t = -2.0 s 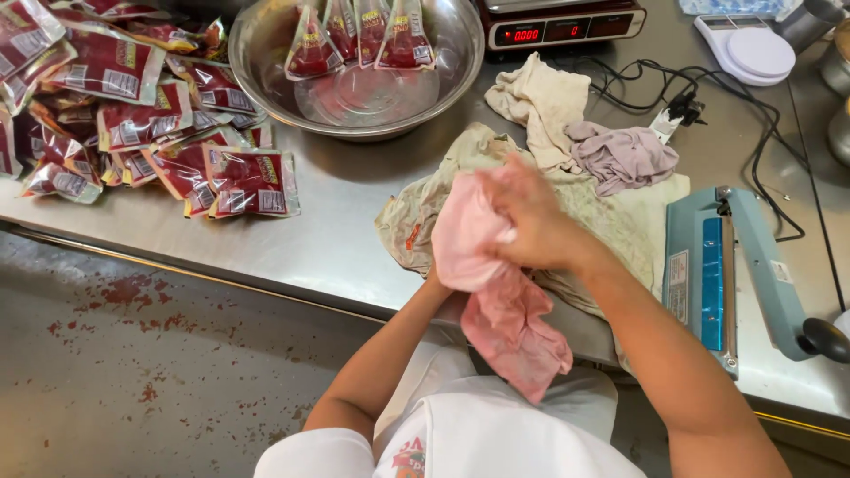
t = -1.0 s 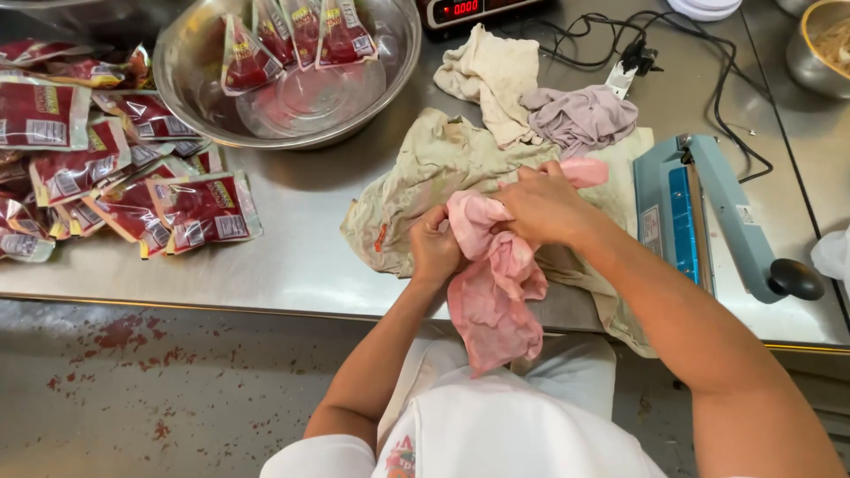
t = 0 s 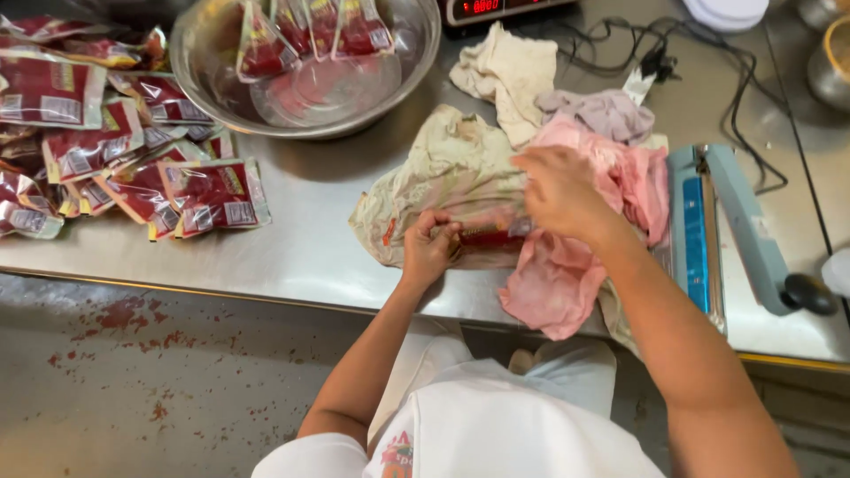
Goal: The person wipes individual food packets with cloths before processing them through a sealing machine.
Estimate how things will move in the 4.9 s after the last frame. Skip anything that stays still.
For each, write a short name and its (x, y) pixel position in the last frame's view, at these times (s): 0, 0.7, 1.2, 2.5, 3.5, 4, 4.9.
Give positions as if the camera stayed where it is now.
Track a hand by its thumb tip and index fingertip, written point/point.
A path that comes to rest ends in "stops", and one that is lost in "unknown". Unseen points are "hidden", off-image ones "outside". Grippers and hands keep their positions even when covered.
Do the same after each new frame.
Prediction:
red food packet: (491, 232) (635, 311) (684, 236) (672, 220) stops
blue heat sealer arm with black knob: (752, 228) (752, 228) (752, 228) (714, 237) stops
left hand: (456, 225)/(452, 221) (577, 306)/(591, 290) (662, 229)/(641, 214) (643, 229)/(633, 213) (645, 236)/(634, 224) (641, 235)/(636, 225) (646, 230)/(640, 223)
right hand: (526, 191)/(519, 168) (679, 312)/(673, 322) (728, 243)/(725, 243) (720, 293)/(730, 279) (732, 289)/(735, 276) (732, 292)/(729, 279) (735, 290)/(726, 280)

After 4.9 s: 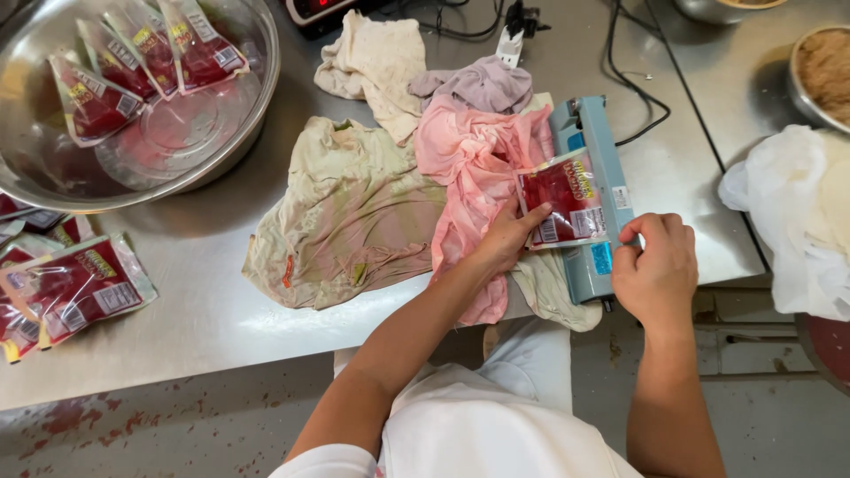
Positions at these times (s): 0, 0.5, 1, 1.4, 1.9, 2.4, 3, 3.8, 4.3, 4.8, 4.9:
pink cloth: (474, 183) (474, 183) (474, 183) (471, 206) (390, 233) (408, 239) (409, 223) (517, 233) stops
red food packet: (560, 202) (497, 225) (331, 259) (329, 257) (315, 254) (301, 251) (301, 251) (301, 251) (335, 243) stops
blue heat sealer arm with black knob: (612, 195) (629, 175) (632, 178) stops
left hand: (550, 202)/(546, 194) (487, 207)/(481, 184) (369, 239)/(362, 202) (365, 242)/(349, 201) (312, 261)/(306, 256) (310, 257)/(304, 259) (315, 261)/(308, 260) (313, 255)/(305, 252) (388, 259)/(383, 253) (388, 257)/(391, 256) (387, 256)/(390, 255)
right hand: (638, 250)/(629, 241) (667, 217)/(662, 198) unknown

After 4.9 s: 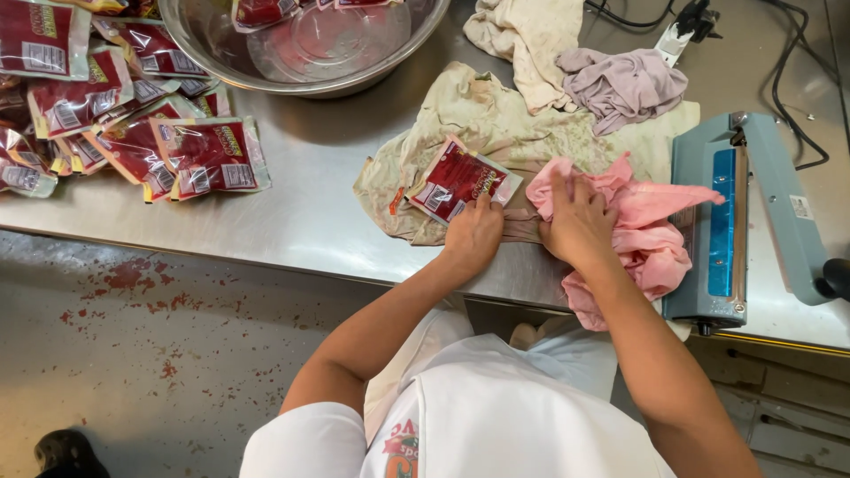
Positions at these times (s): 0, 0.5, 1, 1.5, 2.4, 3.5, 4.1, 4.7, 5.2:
pink cloth: (624, 232) (599, 234) (607, 234) (598, 230) (605, 231) (607, 233) (600, 199) (581, 188) (599, 196)
red food packet: (462, 185) (459, 184) (460, 184) (459, 178) (464, 183) (455, 177) (264, 228) hidden hidden
left hand: (487, 215)/(490, 215) (488, 210)/(484, 204) (481, 199)/(478, 203) (484, 201)/(479, 203) (473, 243)/(470, 244) (477, 210)/(476, 211) (239, 146)/(249, 145) (15, 5)/outside outside
right hand: (540, 227)/(559, 172) (521, 241)/(520, 205) (512, 209)/(504, 199) (511, 244)/(510, 238) (514, 231)/(502, 214) (531, 204)/(542, 181) (540, 206)/(553, 187) (542, 202)/(550, 183) (538, 214)/(549, 189)

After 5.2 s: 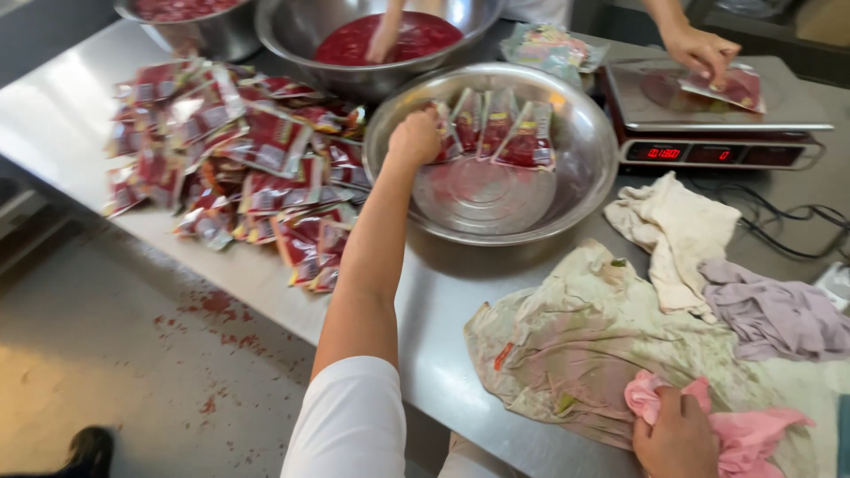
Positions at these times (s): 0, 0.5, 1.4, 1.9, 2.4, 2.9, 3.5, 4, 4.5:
pink cloth: (728, 430) (727, 416) outside outside outside outside outside outside outside
red food packet: (442, 138) (447, 142) (577, 374) (579, 400) (598, 406) (583, 392) stops
left hand: (435, 132)/(437, 123) (430, 114)/(436, 114) (573, 360)/(567, 356) (589, 397)/(586, 381) (609, 414)/(619, 380) (570, 380)/(596, 355) (548, 352)/(553, 353) (539, 360)/(543, 364) (541, 360)/(541, 353)
right hand: (644, 416)/(662, 393) (643, 415)/(659, 397) (597, 351)/(601, 347) (617, 417)/(620, 416) (627, 422)/(628, 424) (631, 426)/(631, 427) (646, 414)/(644, 414) (635, 415)/(635, 416) (669, 458)/(673, 415)

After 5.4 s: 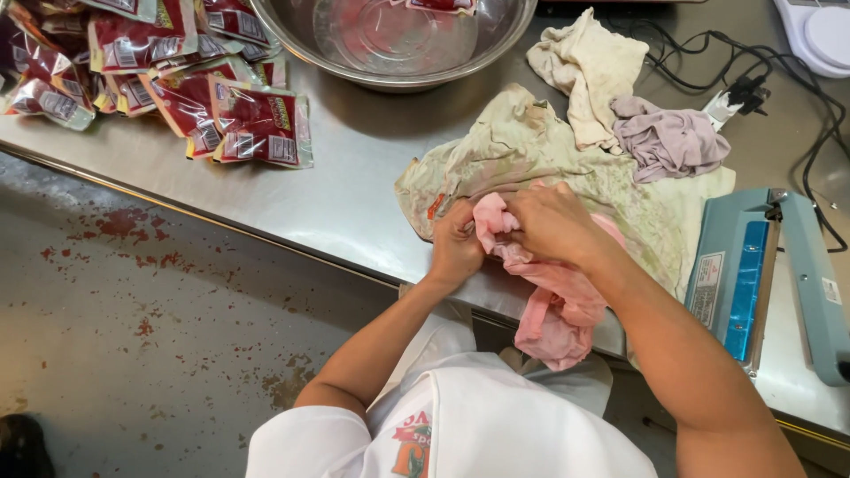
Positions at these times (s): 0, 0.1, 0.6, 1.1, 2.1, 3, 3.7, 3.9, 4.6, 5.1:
pink cloth: (555, 281) (555, 282) (584, 283) (611, 228) stops
red food packet: (537, 242) (538, 244) (545, 253) (563, 254) (777, 325) (829, 277) (809, 274) (800, 280) (801, 271) (807, 270)
blue heat sealer arm with black knob: (818, 288) (818, 288) (818, 288) (818, 288) (818, 288) (778, 294) stops
left hand: (494, 221)/(487, 226) (495, 221)/(491, 226) (509, 225)/(507, 225) (503, 220)/(502, 218) (718, 302)/(697, 292) (696, 275)/(674, 252) (681, 289)/(675, 259) (684, 288)/(677, 259) (692, 287)/(682, 263) (693, 285)/(685, 263)
right hand: (508, 238)/(516, 224) (516, 240)/(524, 225) (598, 243)/(606, 233) (552, 237)/(549, 207) (767, 339)/(757, 334) (766, 359)/(782, 343) (769, 358)/(775, 351) (774, 357)/(780, 349) (777, 362)/(769, 352) (779, 362)/(773, 351)

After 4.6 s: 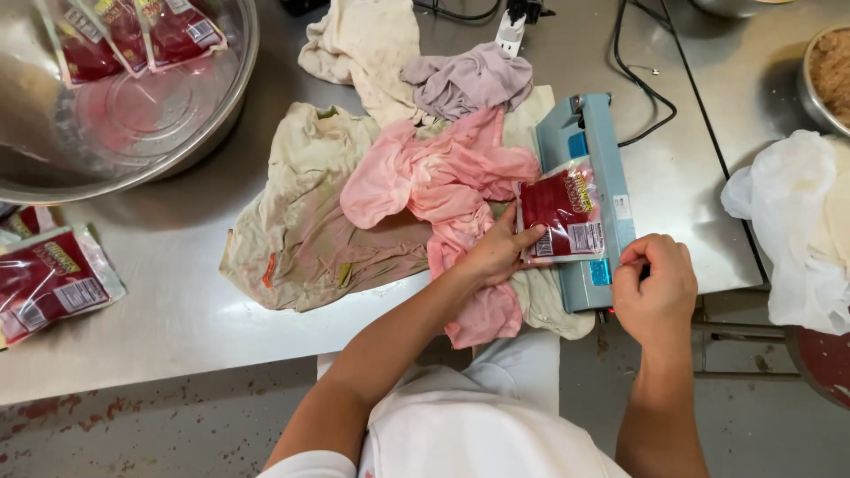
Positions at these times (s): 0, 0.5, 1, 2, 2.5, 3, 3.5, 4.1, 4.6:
pink cloth: (449, 199) (449, 199) (449, 199) (461, 220) (329, 248) (349, 262) (366, 261) (349, 266) (415, 248)
red food packet: (562, 214) (567, 209) (553, 233) (210, 319) (167, 332) (118, 346) stops
left hand: (546, 226)/(538, 200) (547, 224)/(541, 198) (554, 218)/(534, 192) (323, 267)/(309, 228) (271, 282)/(261, 288) (262, 284)/(259, 289) (266, 289)/(262, 294) (265, 285)/(263, 290) (268, 282)/(263, 289)
right hand: (638, 271)/(627, 265) (640, 270)/(630, 263) (636, 257)/(633, 257) (393, 194)/(386, 179) (260, 297)/(241, 283) (289, 333)/(277, 318) (296, 256)/(263, 211) (288, 302)/(265, 289) (354, 294)/(337, 281)

